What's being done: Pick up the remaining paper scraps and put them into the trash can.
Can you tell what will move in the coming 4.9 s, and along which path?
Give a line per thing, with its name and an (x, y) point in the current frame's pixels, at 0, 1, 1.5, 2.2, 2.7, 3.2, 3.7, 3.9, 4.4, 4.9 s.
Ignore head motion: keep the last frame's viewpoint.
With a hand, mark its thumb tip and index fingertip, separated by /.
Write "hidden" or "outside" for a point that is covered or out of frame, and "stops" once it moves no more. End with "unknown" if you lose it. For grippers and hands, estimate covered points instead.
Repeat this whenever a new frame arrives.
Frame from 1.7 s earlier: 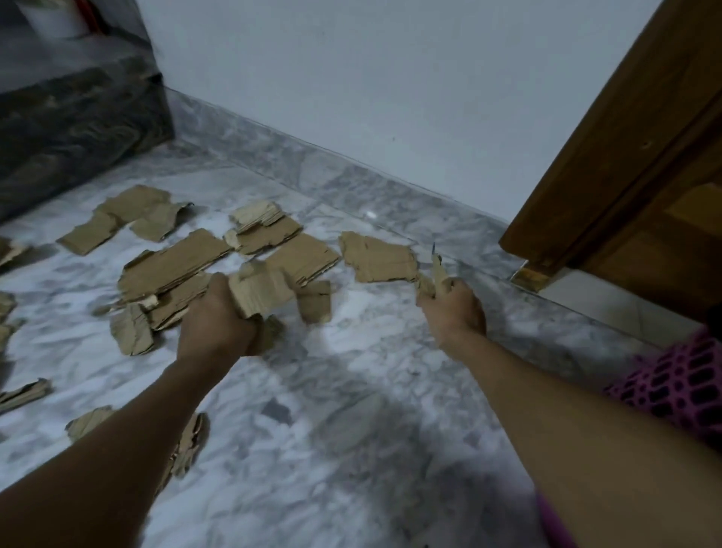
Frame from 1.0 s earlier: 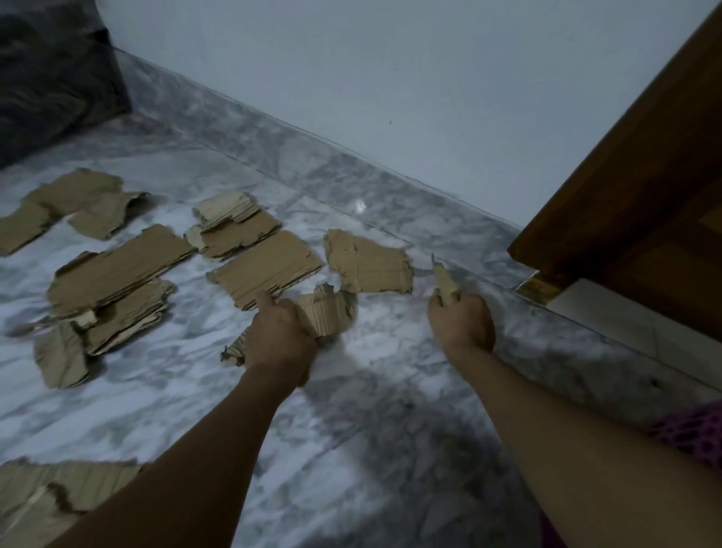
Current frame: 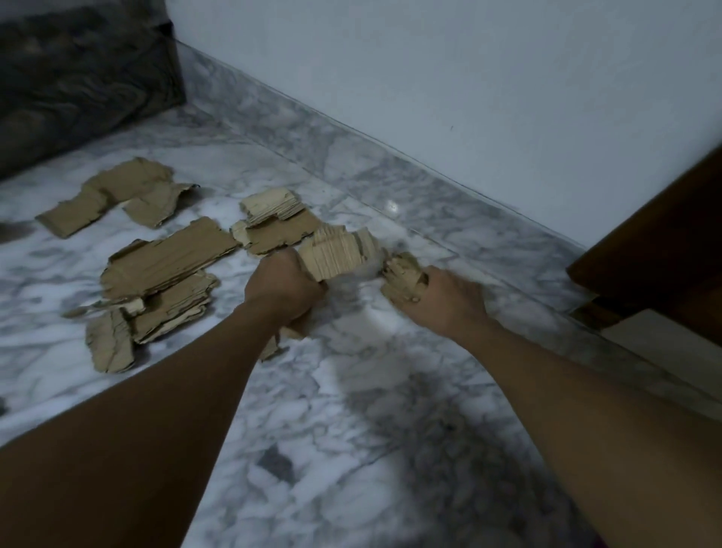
bunch of corrugated cardboard scraps: (325, 262) (104, 497) (50, 527) outside (125, 354) (179, 316) (129, 317) (37, 285) (135, 275) (174, 284)
bunch of torn cardboard scraps: (404, 279) (214, 341) (125, 438) (85, 472) (353, 289) (379, 269) (344, 270) (280, 247) (244, 195) (244, 210)
left hand: (326, 287)/(307, 272) (152, 526)/(47, 519) outside/(46, 522) (8, 504)/outside (153, 362)/(122, 329) (195, 330)/(164, 307) (155, 333)/(114, 306) (117, 299)/(63, 296) (171, 303)/(142, 284) (185, 306)/(149, 272)
right hand: (384, 295)/(420, 279) (234, 360)/(257, 329) (110, 496)/(142, 410) (94, 499)/(138, 462) (344, 280)/(376, 266) (361, 271)/(392, 278) (344, 289)/(362, 291) (284, 261)/(309, 266) (262, 236)/(297, 222) (259, 252)/(265, 197)

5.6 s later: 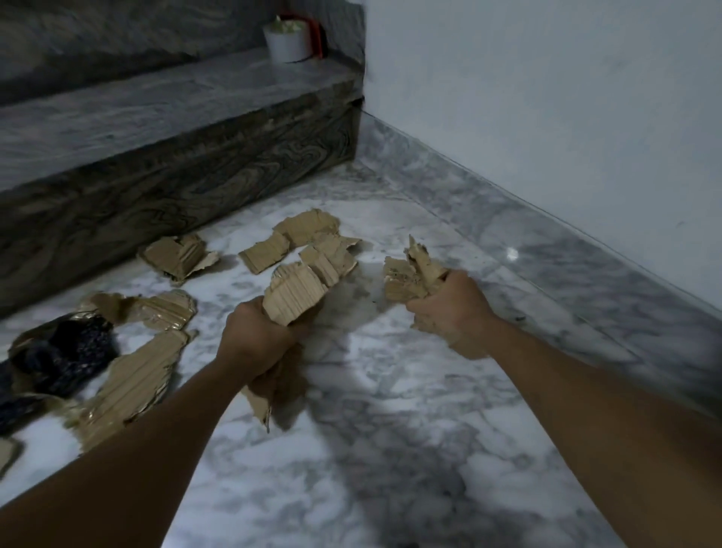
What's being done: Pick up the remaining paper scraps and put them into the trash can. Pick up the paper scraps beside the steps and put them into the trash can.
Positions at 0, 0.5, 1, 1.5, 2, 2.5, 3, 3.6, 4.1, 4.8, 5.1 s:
bunch of corrugated cardboard scraps: (293, 305) (208, 272) hidden hidden hidden hidden hidden hidden hidden hidden hidden
bunch of torn cardboard scraps: (417, 285) (370, 275) hidden hidden hidden hidden hidden hidden hidden hidden hidden
left hand: (316, 324)/(287, 307) (266, 284)/(240, 274) unknown
right hand: (398, 308)/(419, 297) (350, 294)/(380, 292) unknown

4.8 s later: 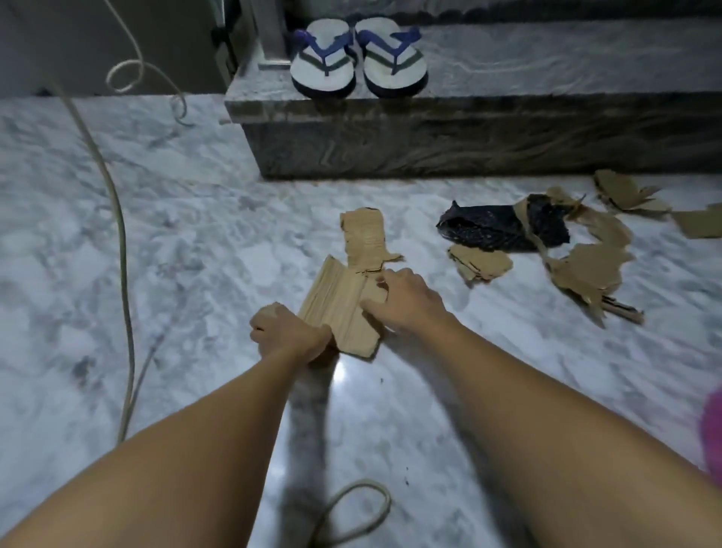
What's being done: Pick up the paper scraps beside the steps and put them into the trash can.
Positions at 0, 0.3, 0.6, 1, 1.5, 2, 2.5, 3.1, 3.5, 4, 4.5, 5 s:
large flat cardboard piece: (344, 307) (337, 299) (352, 293) (430, 278) (434, 232) (357, 225) (388, 209) (489, 213) (498, 216) (524, 223) (628, 245) (561, 270)
folded bunch of cardboard scraps: (311, 338) (307, 328) (316, 332) (326, 329) (341, 298) (334, 297) (318, 276) (400, 248) (422, 243) (486, 260) (498, 260) (501, 260)
black plastic wrapper: (502, 224) (502, 224) (502, 224) (502, 224) (502, 224) (502, 224) (502, 224) (504, 220) (506, 216) (478, 217) (550, 268) (535, 328)
taped cardboard scrap: (589, 273) (589, 273) (589, 273) (589, 273) (589, 273) (589, 273) (589, 273) (589, 273) (589, 273) (547, 282) (525, 238) (517, 239)
left hand: (324, 332)/(281, 314) (324, 324)/(300, 305) (318, 318)/(295, 302) (322, 325)/(300, 305) (365, 286)/(328, 274) (325, 314)/(322, 305) (326, 266)/(320, 289) (388, 264)/(381, 258) (418, 259)/(406, 246) (483, 282)/(470, 283) (490, 273)/(474, 281) (483, 269)/(473, 277)
right hand: (363, 302)/(379, 277) (343, 301)/(379, 288) (364, 286)/(364, 291) (432, 242)/(420, 270) (426, 253)/(433, 259) (351, 256)/(373, 230) (378, 238)/(396, 229) (478, 243)/(497, 225) (493, 242)/(502, 230) (482, 240)/(498, 226) (576, 241)/(590, 250) (529, 298)/(550, 286)

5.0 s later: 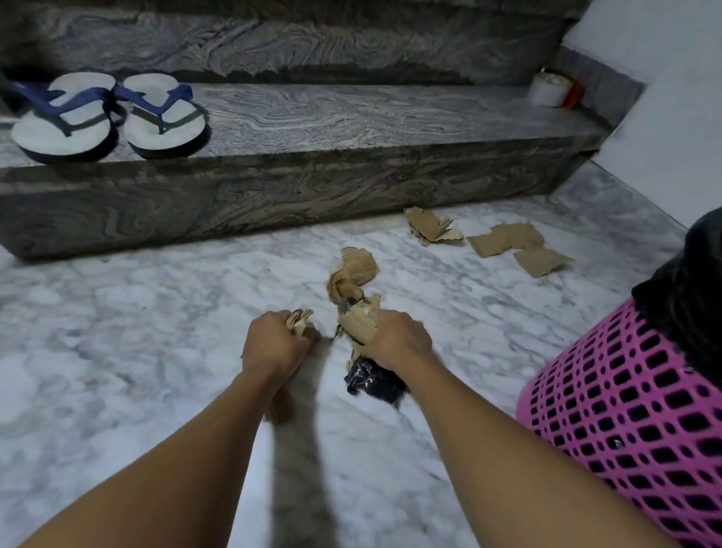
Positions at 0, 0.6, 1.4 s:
large flat cardboard piece: (361, 322) (379, 319) outside
folded bunch of cardboard scraps: (298, 325) (303, 339) (525, 157)
black plastic wrapper: (375, 373) (368, 360) (671, 120)
left hand: (306, 328)/(297, 339) (322, 344)/(299, 341) (653, 4)/(593, 75)
right hand: (357, 347)/(377, 328) (362, 331)/(385, 317) outside

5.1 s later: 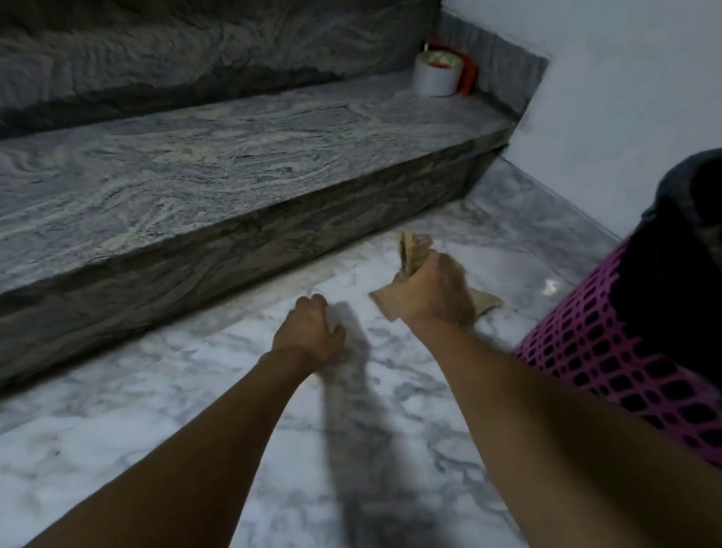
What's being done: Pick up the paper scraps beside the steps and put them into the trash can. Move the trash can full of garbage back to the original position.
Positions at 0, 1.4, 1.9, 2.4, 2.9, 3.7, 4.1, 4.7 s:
pink trash can with black liner: (643, 322) (643, 322) (643, 322) (643, 322) (643, 322) (643, 322) (639, 362) (683, 360)
crumpled cardboard scraps: (414, 254) (426, 268) (426, 268) (505, 140) hidden outside stops
small cardboard scrap: (331, 319) (395, 274) (387, 268) (449, 158) hidden hidden hidden hidden
left hand: (342, 325)/(323, 306) (391, 288)/(383, 289) (382, 286)/(376, 288) (456, 173)/(448, 180) outside outside (670, 223)/(647, 234) (703, 249)/(671, 234)
right hand: (400, 269)/(429, 256) (428, 268)/(435, 262) (423, 278)/(428, 270) (484, 158)/(482, 167) outside outside outside outside

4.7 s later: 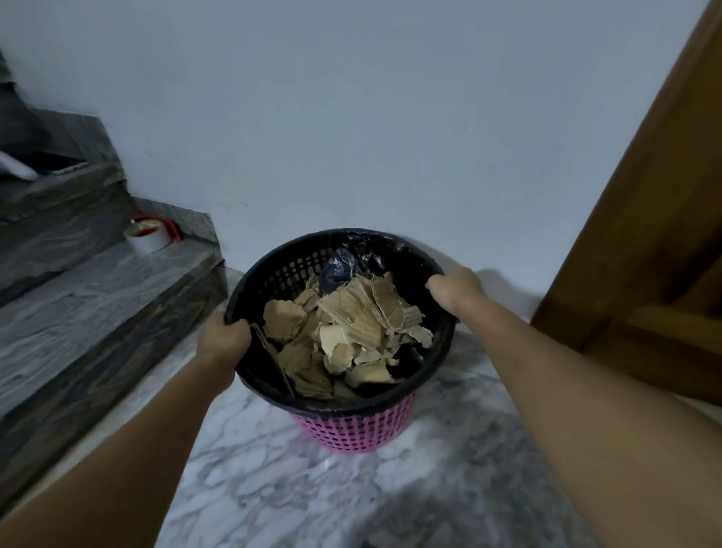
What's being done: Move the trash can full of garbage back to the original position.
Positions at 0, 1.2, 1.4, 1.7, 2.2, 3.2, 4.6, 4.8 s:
pink trash can with black liner: (344, 345) outside outside hidden hidden hidden hidden hidden

